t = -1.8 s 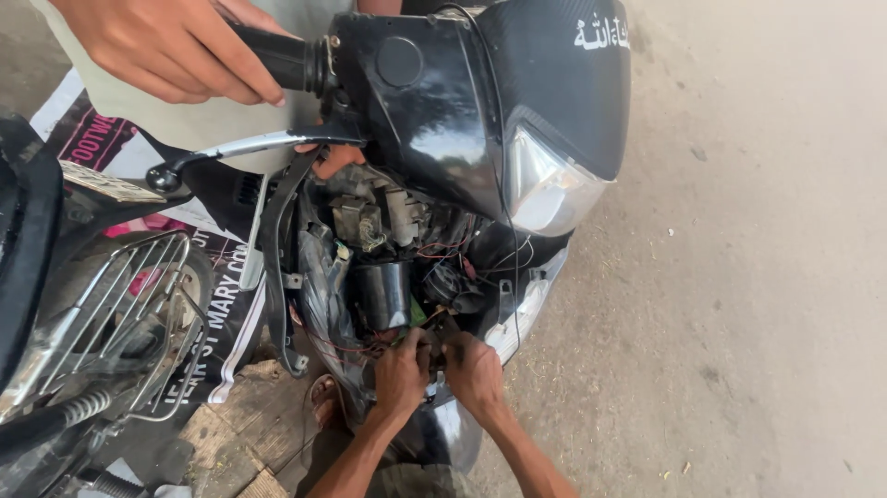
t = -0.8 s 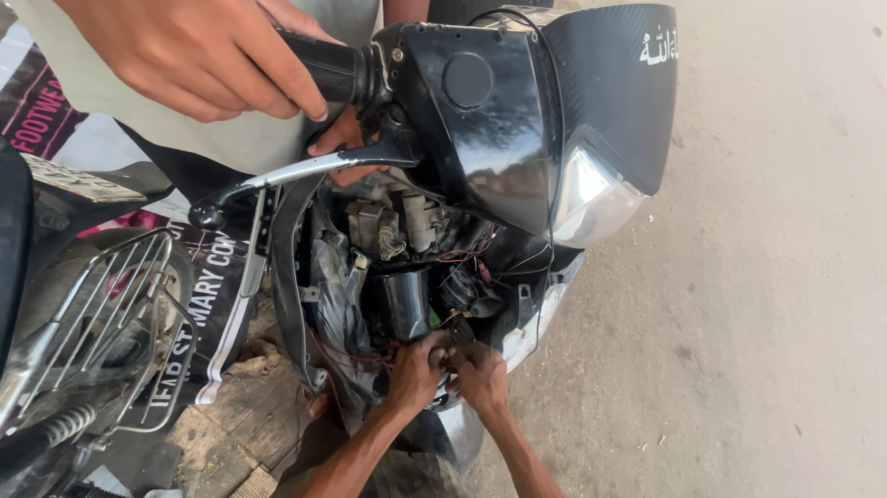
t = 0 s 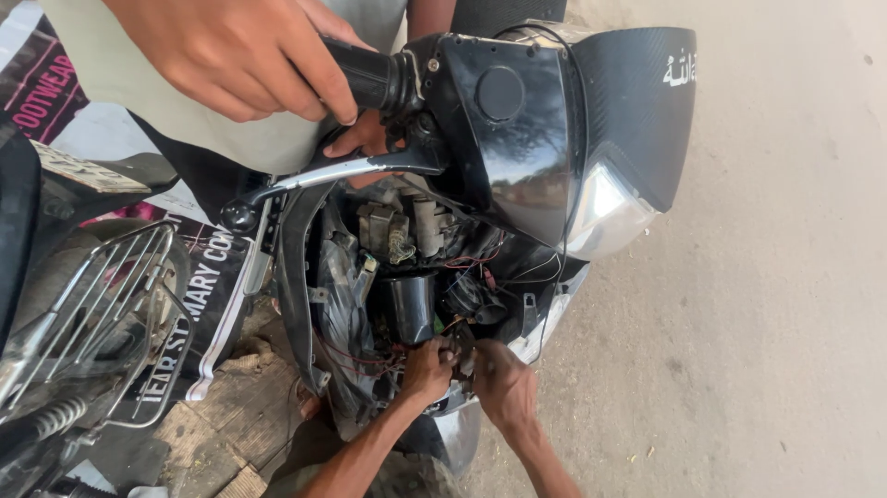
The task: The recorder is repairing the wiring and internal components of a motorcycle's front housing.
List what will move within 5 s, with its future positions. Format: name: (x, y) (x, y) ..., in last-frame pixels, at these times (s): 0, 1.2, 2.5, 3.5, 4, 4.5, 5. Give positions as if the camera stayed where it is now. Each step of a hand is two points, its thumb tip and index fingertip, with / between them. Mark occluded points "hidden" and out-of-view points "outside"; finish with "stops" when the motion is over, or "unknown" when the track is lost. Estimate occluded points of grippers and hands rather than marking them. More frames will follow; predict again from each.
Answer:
right hand: (479, 350)/(473, 352) (464, 348)/(464, 357) (467, 361)/(459, 350) (459, 349)/(461, 347) (459, 356)/(459, 350) (461, 359)/(463, 353) (472, 352)/(466, 359)

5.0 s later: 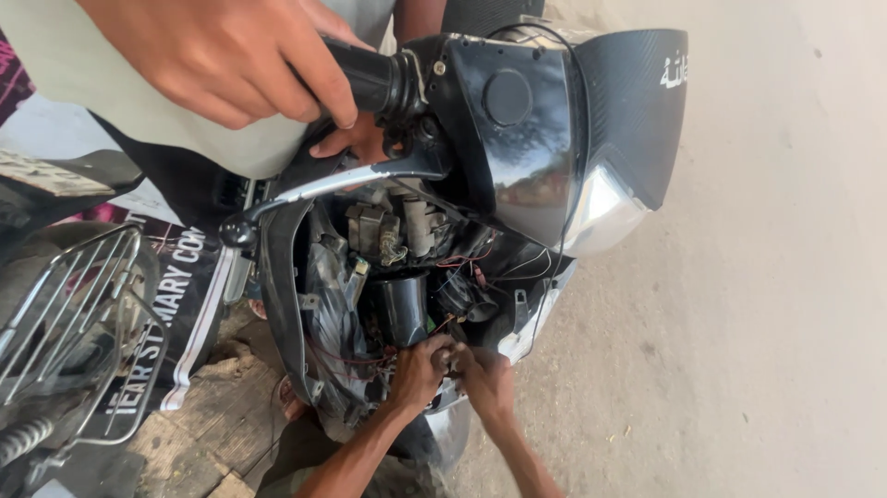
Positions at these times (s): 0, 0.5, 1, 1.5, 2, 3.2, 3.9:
left hand: (446, 353)/(455, 347) (448, 352)/(456, 345) (446, 351)/(454, 341) (448, 345)/(451, 336) (440, 345)/(437, 338) stops
right hand: (469, 353)/(462, 360) (463, 357)/(458, 352) (458, 359)/(459, 345) (471, 349)/(469, 337) (462, 378)/(455, 352) (455, 362)/(462, 336) (496, 378)/(500, 363)

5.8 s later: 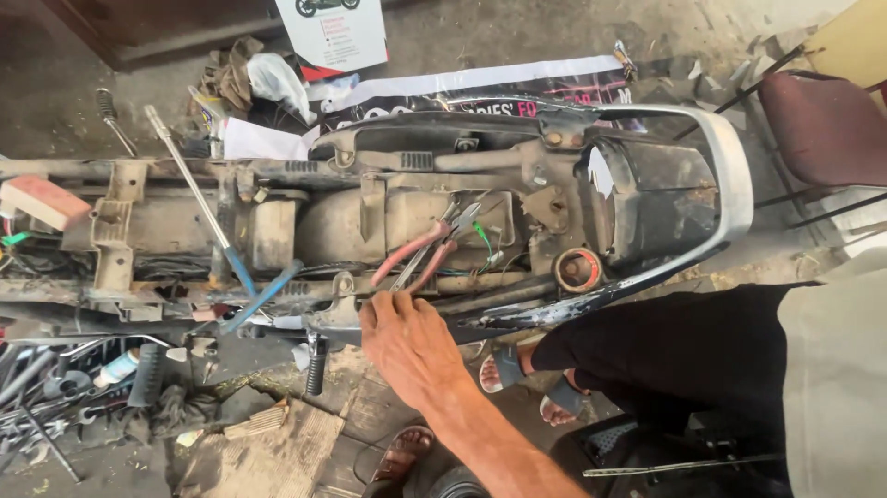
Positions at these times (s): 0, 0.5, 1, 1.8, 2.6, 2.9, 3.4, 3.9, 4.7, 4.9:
metal socket wrench: (432, 249) (531, 343) outside outside outside outside outside outside outside outside
right hand: (386, 333)/(381, 308) (539, 386)/(552, 365) outside outside outside outside outside outside outside outside

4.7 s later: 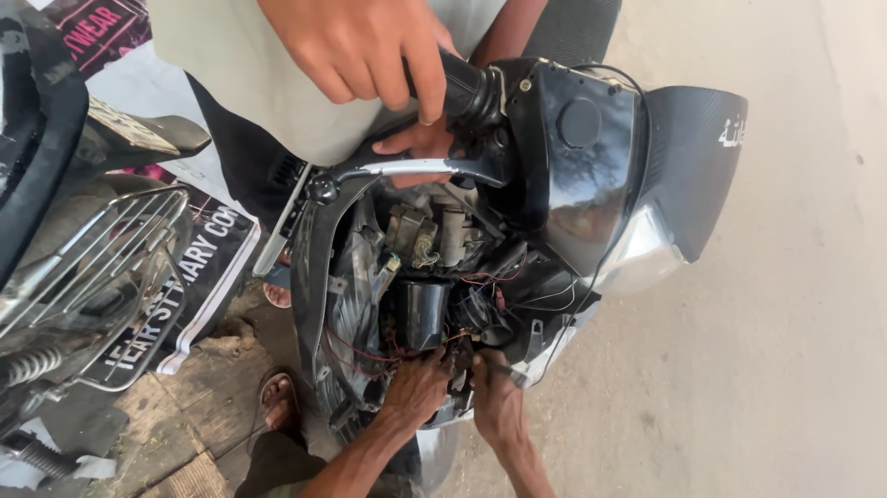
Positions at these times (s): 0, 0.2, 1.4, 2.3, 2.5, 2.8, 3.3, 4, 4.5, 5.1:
metal socket wrench: (499, 369) (490, 381) (468, 402) (489, 383) (462, 399) (468, 394) (511, 366) (458, 394) (507, 362) (462, 400)
right hand: (482, 359)/(478, 361) (473, 369)/(473, 367) (465, 381)/(460, 372) (476, 372)/(469, 366) (462, 379)/(456, 371) (462, 374)/(457, 369) (492, 356)/(487, 356) (457, 378)/(460, 360) (489, 355)/(482, 363) (460, 380)/(462, 366)

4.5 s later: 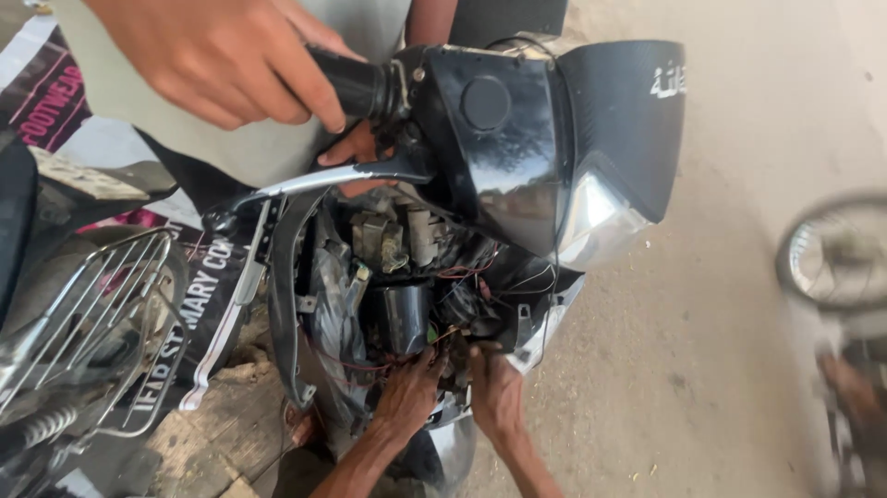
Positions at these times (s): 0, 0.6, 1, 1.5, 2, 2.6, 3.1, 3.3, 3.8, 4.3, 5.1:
metal socket wrench: (499, 354) (455, 401) (452, 400) (488, 353) (470, 386) (483, 355) (484, 342) (497, 352) (448, 396) (489, 357) (487, 363)
right hand: (479, 350)/(474, 359) (451, 381)/(450, 366) (449, 384)/(446, 369) (478, 350)/(473, 353) (460, 371)/(457, 365) (472, 354)/(471, 362) (479, 338)/(470, 337) (479, 345)/(478, 345) (446, 384)/(446, 369) (484, 344)/(476, 351) (484, 358)/(476, 359)

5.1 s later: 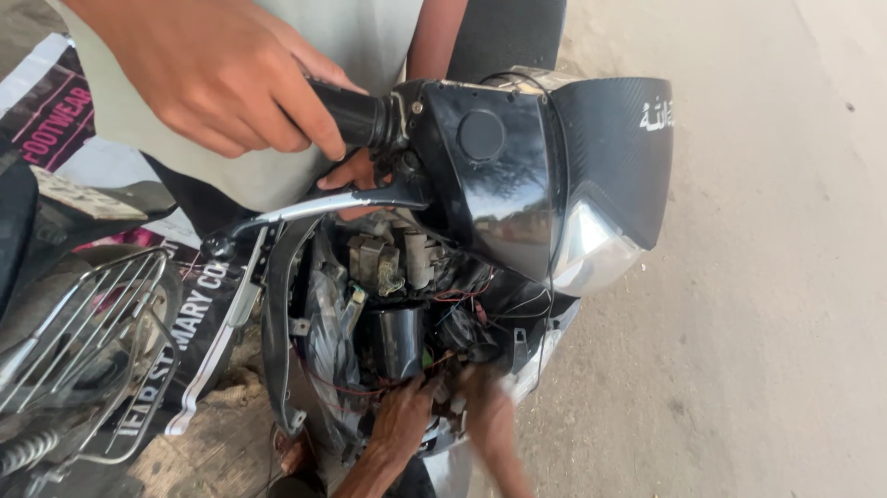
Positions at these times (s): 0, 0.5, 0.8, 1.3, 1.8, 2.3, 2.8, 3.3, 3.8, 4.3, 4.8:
metal socket wrench: (481, 383) (478, 407) (460, 411) (452, 423) (504, 390) (459, 417) (495, 364) (477, 397) (468, 381) (493, 386) (459, 422)
right hand: (478, 378)/(470, 379) (462, 387)/(463, 382) (453, 399)/(452, 390) (448, 407)/(443, 395) (478, 379)/(473, 379) (449, 397)/(450, 387) (489, 352)/(479, 357) (459, 384)/(462, 379) (462, 369)/(458, 363) (470, 380)/(472, 376) (456, 400)/(454, 397)

